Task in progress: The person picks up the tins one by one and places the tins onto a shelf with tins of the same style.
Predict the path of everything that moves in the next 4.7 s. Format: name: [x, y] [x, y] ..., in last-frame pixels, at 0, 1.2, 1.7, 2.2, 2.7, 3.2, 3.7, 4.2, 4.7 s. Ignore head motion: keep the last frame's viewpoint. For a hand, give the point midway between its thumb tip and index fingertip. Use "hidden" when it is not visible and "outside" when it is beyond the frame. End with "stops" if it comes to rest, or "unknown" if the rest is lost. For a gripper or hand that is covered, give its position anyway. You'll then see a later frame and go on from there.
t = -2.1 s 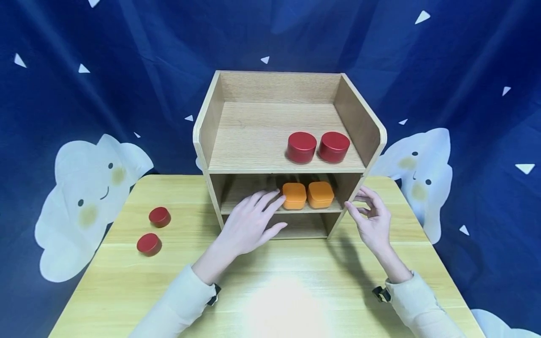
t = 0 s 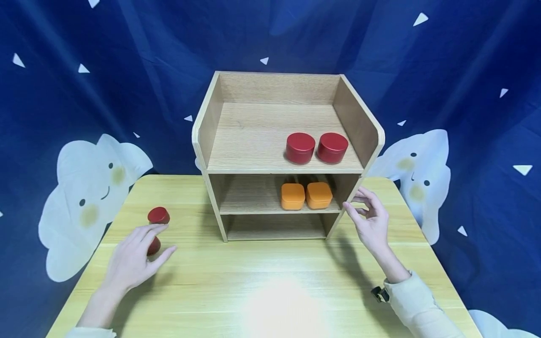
round red tin: [152, 245] [152, 245] [149, 243] [148, 244] [155, 246] [170, 244] [187, 240] [204, 237] [216, 230]
left hand: [169, 238] [146, 244] [148, 242] [148, 244] [155, 247] [169, 246] [189, 240] [205, 238] [219, 229]

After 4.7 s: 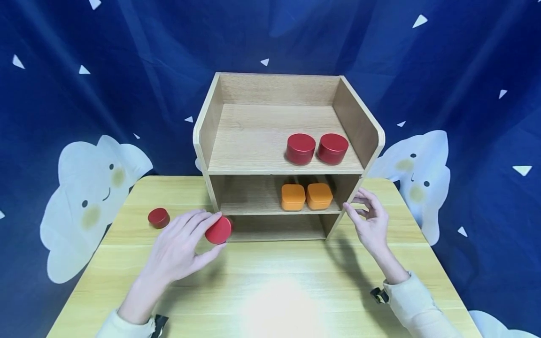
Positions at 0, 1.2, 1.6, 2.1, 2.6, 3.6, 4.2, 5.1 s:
round red tin: [218, 230] [265, 197] [268, 182] [270, 163] [271, 154] [272, 150] stops
left hand: [219, 230] [267, 198] [270, 183] [271, 163] [273, 152] [274, 147] [276, 147] [265, 169]

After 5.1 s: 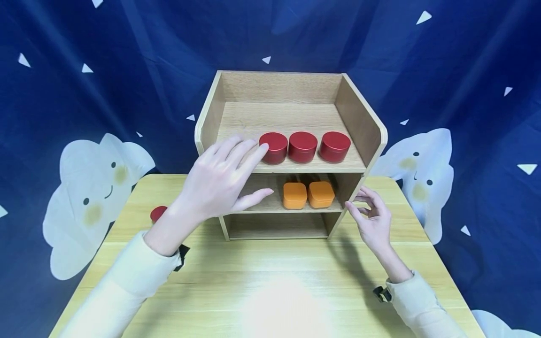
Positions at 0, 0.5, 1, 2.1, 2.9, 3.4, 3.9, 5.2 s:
left hand: [267, 167] [254, 188] [226, 192] [171, 187] [162, 205] [161, 211] [158, 214] [156, 216]

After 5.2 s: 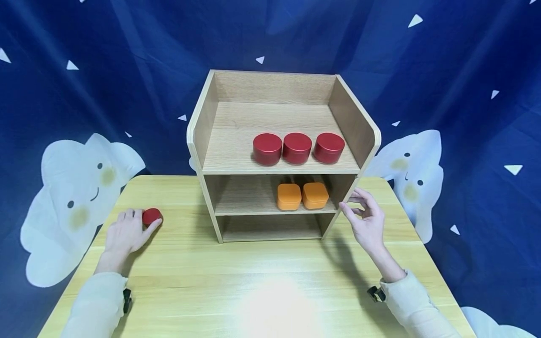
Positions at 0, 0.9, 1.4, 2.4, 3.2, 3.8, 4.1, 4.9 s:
round red tin: [152, 218] [155, 223] [159, 229] [172, 237] [190, 241] [202, 241] [204, 242] [215, 228]
left hand: [147, 219] [151, 226] [154, 230] [168, 238] [188, 241] [198, 241] [200, 242] [212, 227]

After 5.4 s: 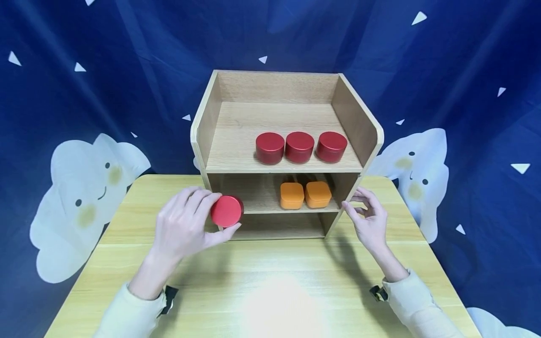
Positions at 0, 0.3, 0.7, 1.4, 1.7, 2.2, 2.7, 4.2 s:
round red tin: [227, 211] [230, 202] [233, 191] [239, 173] [241, 168] [242, 160] [241, 155] [239, 148]
left hand: [225, 208] [229, 199] [230, 188] [234, 168] [235, 164] [234, 158] [233, 155] [233, 144]

